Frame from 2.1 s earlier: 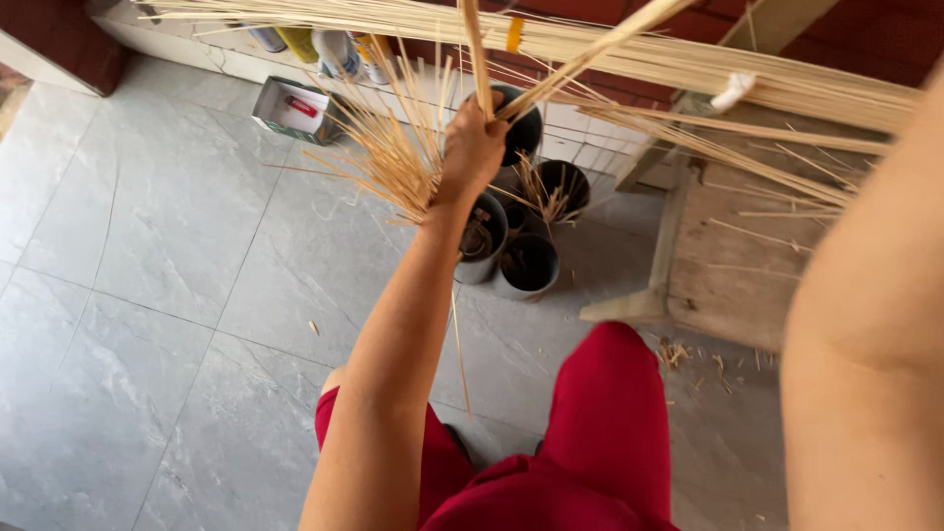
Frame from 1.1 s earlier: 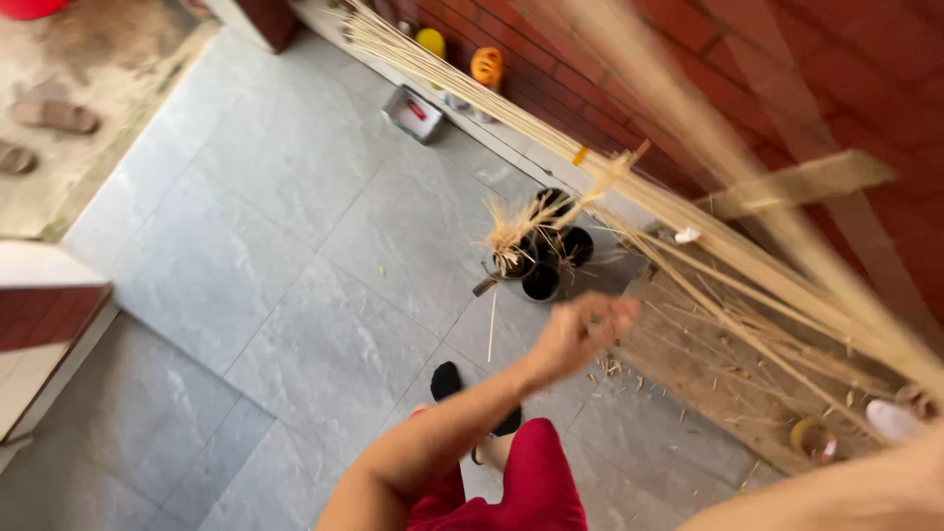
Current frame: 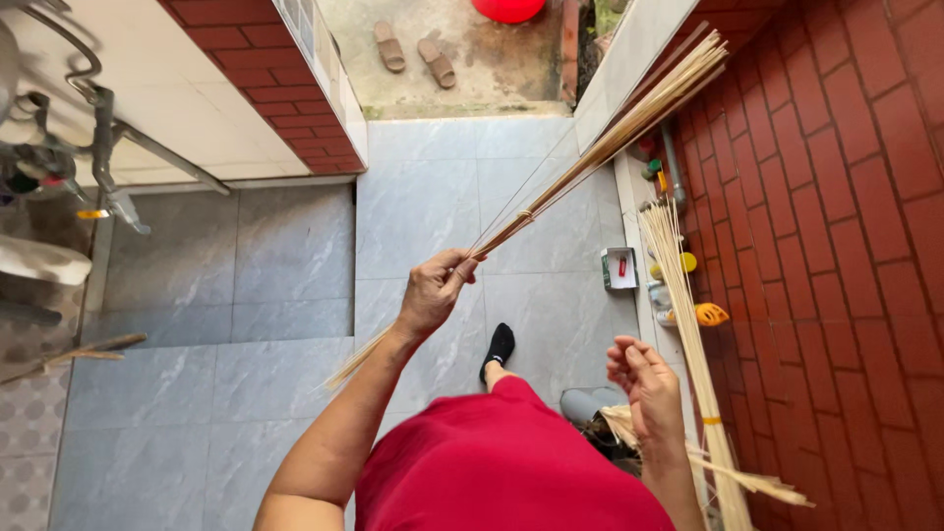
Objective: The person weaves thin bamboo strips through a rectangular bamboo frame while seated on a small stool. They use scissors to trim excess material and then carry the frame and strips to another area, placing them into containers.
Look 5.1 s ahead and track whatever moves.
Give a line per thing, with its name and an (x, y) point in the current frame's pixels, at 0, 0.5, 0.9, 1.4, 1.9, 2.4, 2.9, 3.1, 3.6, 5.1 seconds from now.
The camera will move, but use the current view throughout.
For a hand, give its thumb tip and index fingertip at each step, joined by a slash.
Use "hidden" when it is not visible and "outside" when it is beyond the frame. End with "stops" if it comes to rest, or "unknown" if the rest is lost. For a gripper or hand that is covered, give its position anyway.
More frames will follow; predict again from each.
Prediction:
bundle of long thin bamboo strips: (494, 240) (464, 191) (445, 128) (443, 42) outside outside outside (377, 4) outside outside
short bamboo tie strip: (525, 215) (480, 154) (453, 79) outside outside outside outside outside outside hidden
left hand: (473, 260)/(482, 257) (456, 209)/(467, 207) (439, 137)/(452, 138) (443, 48)/(444, 46) outside outside (420, 7)/(430, 22) (371, 8)/(383, 19) outside outside
right hand: (632, 351)/(618, 342) (586, 232)/(571, 230) (530, 147)/(518, 153) (490, 6)/(479, 1) outside outside outside outside outside outside

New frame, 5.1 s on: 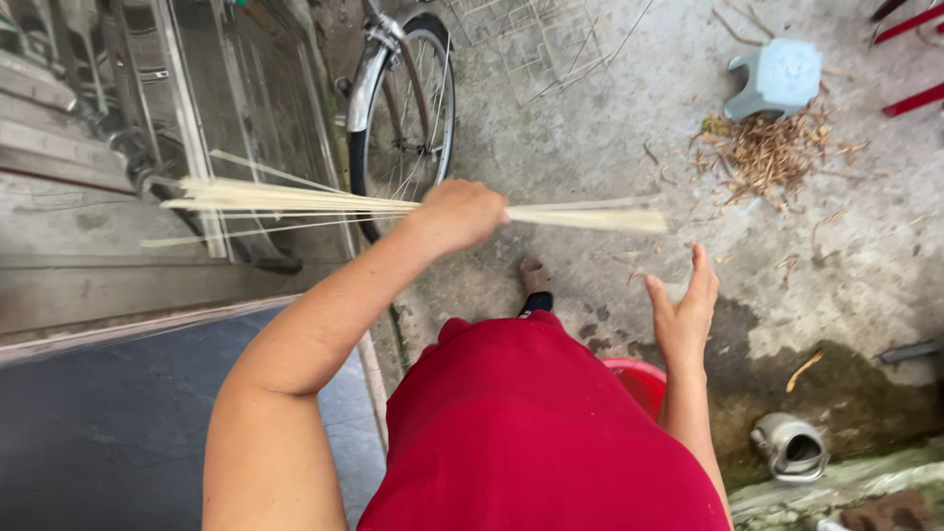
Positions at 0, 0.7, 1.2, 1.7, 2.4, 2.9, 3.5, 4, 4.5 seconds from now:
bundle of long thin bamboo strips: (420, 208) (712, 153) (664, 168) (653, 156) (577, 106) (620, 53) (624, 46) (713, 15) outside
left hand: (505, 223)/(495, 219) (604, 152)/(609, 143) (506, 255)/(511, 250) (550, 247)/(558, 244) (565, 158)/(589, 157) (630, 102)/(643, 110) (637, 90)/(650, 95) (709, 73)/(718, 85) outside/(781, 3)
right hand: (646, 281)/(699, 246) (698, 177)/(680, 196) (647, 200)/(631, 207) (631, 183)/(617, 192) (587, 210)/(572, 227) (728, 154)/(720, 125) outside unknown

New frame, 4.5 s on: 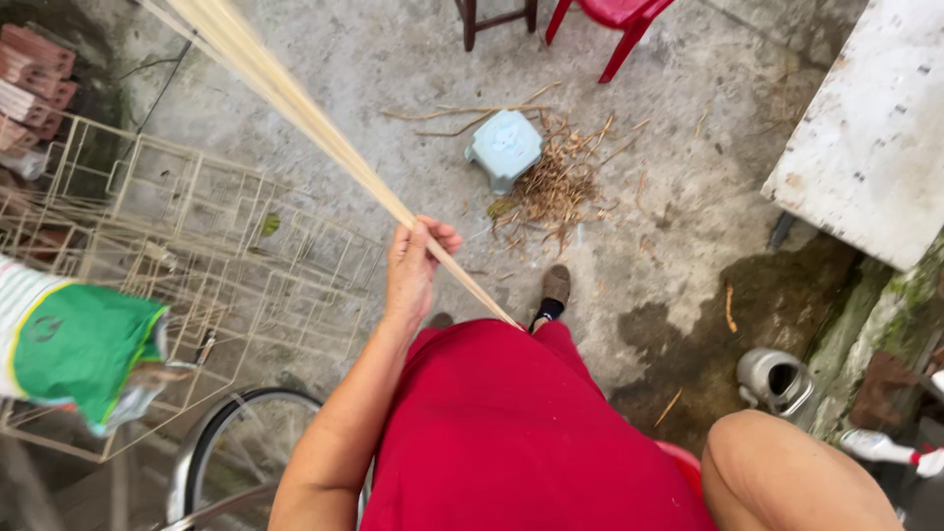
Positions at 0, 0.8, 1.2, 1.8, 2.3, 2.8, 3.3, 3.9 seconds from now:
bundle of long thin bamboo strips: (376, 189) (396, 146) (451, 77) (488, 81) (489, 55) outside outside outside
left hand: (417, 226)/(432, 225) (409, 170)/(418, 166) (458, 107)/(467, 106) (498, 89)/(506, 92) (507, 58)/(513, 63) outside outside outside

